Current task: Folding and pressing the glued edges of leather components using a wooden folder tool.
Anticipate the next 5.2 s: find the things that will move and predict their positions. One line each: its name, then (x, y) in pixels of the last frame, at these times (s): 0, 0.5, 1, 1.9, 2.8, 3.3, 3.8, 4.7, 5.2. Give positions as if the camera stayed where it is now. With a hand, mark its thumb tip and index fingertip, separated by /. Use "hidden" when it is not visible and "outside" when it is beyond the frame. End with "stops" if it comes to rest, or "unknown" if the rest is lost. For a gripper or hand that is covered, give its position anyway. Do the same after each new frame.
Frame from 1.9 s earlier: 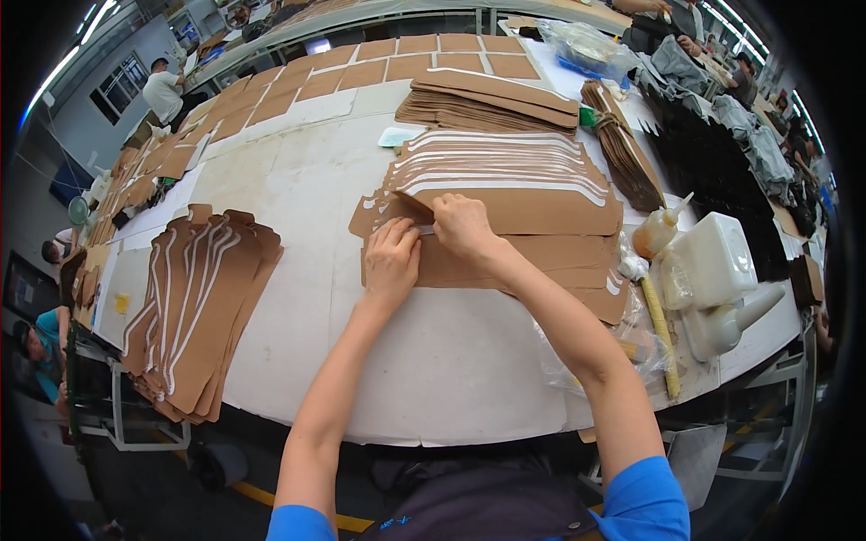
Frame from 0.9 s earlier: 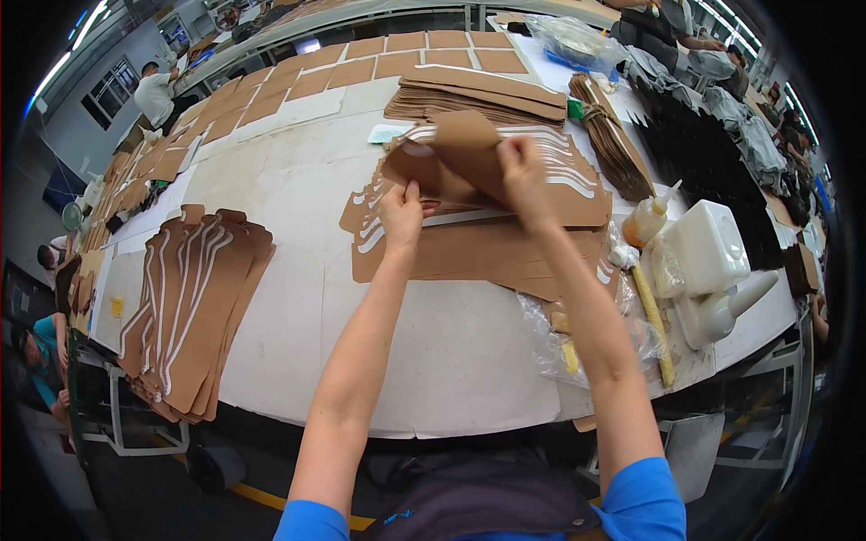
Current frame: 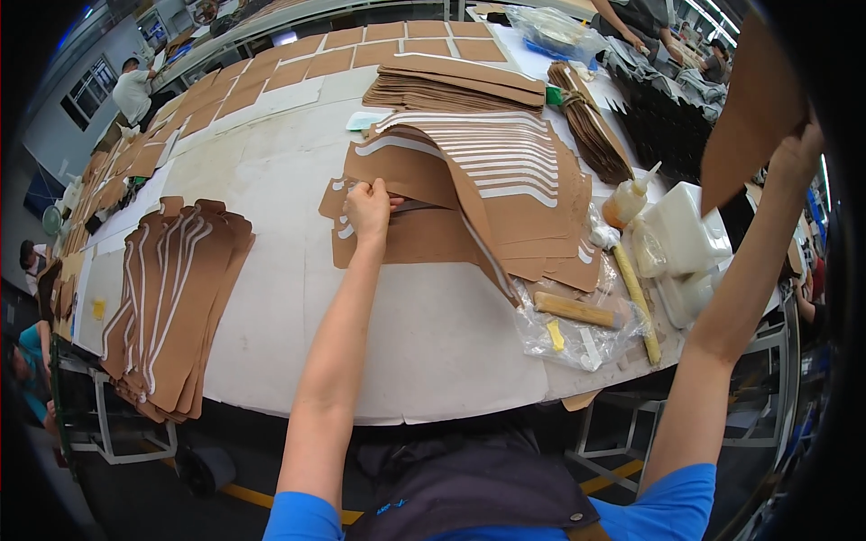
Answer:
brown leather panel with white edge tape: (751, 108) (705, 282) (685, 311) (444, 368) (364, 366) (370, 368) (377, 370) (377, 369) (369, 364)
brown leather panel with white edge tape: (419, 179) (449, 206) (548, 209) (527, 202) stops
left hand: (382, 179)/(392, 194) (482, 124)/(476, 133) (580, 155)/(565, 159) (289, 249)/(354, 281) (443, 338)/(444, 318) (458, 346)/(459, 339) (460, 344)/(465, 342) (452, 340)/(461, 342) (446, 363)/(450, 338)
right hand: (802, 128)/(800, 123) (808, 277)/(802, 253) (749, 311)/(743, 286) (358, 395)/(351, 370) (466, 346)/(462, 331) (478, 352)/(478, 345) (481, 350)/(479, 346) (491, 363)/(482, 353) (485, 353)/(464, 337)

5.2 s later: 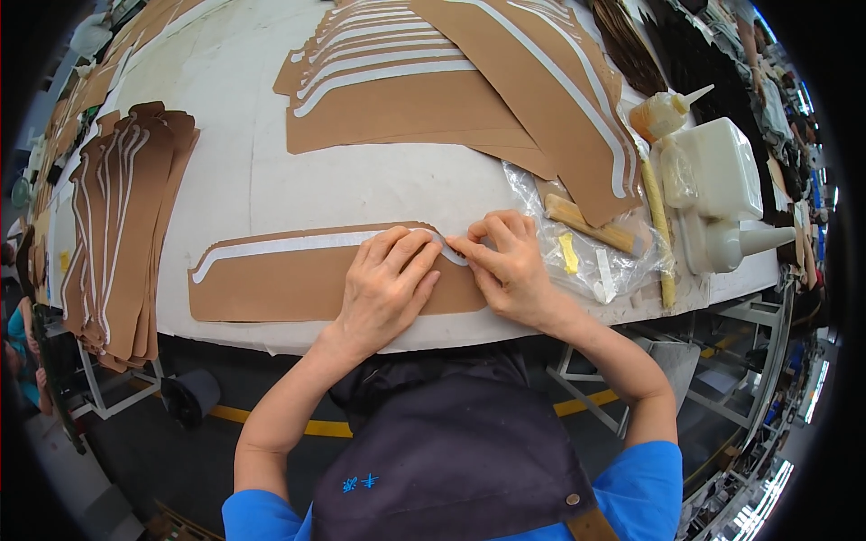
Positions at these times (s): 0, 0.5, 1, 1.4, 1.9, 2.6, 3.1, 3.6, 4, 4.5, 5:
brown leather panel with white edge tape: (332, 276) (327, 275) (405, 277) (397, 284) (390, 286) (395, 285) (403, 278) (419, 284) (430, 269) (334, 267) (320, 276)
flat wooden folder tool: (593, 225) (593, 225) (593, 225) (593, 225) (593, 225) (593, 225) (593, 225) (593, 225) (553, 201) (584, 225) (508, 238)
left hand: (429, 274)/(435, 244) (430, 274)/(439, 250) (294, 278)/(268, 237) (301, 270)/(284, 247) (307, 287)/(286, 265) (297, 290)/(280, 262) (297, 287)/(283, 258) (291, 279)/(278, 253) (271, 265)/(269, 259) (249, 240)/(245, 224) (418, 287)/(413, 257)
right hand: (479, 264)/(454, 243) (488, 275)/(471, 244) (575, 264)/(565, 244) (306, 246)/(303, 230) (309, 251)/(305, 250) (338, 246)/(294, 263) (337, 237)/(309, 247) (330, 248)/(292, 257) (549, 200)/(538, 182) (607, 255)/(607, 223) (524, 266)/(510, 220)

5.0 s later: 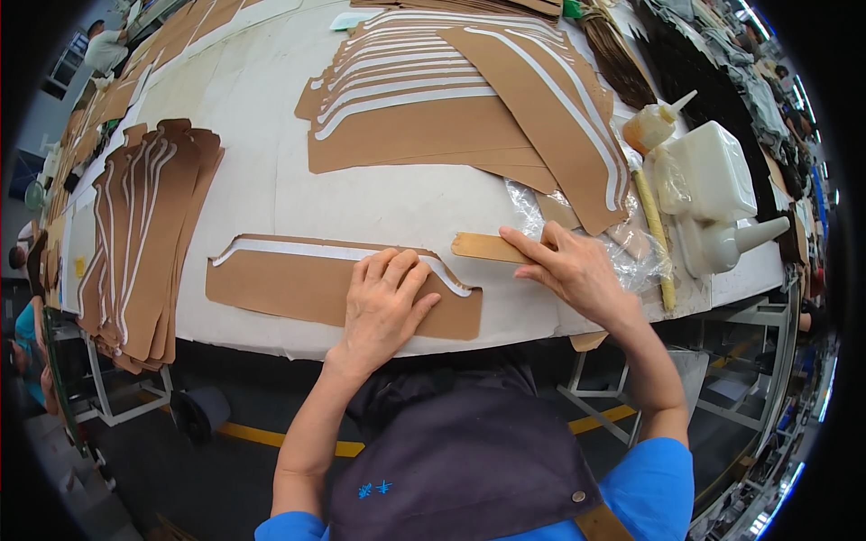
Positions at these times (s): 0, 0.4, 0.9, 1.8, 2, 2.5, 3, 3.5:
flat wooden folder tool: (511, 252) (494, 250) (507, 265) (511, 279) (509, 277) (501, 262) (502, 263) (491, 241)
left hand: (429, 298)/(424, 269) (427, 313)/(431, 286) (431, 320)/(436, 293) (432, 324)/(443, 296) (431, 325)/(444, 297) (433, 325)/(440, 297) stops
right hand: (526, 275)/(512, 234) (514, 272)/(474, 265) (498, 307)/(473, 285) (503, 321)/(480, 288) (503, 321)/(477, 287) (497, 310)/(471, 281) (493, 310)/(470, 284) (489, 294)/(464, 274)

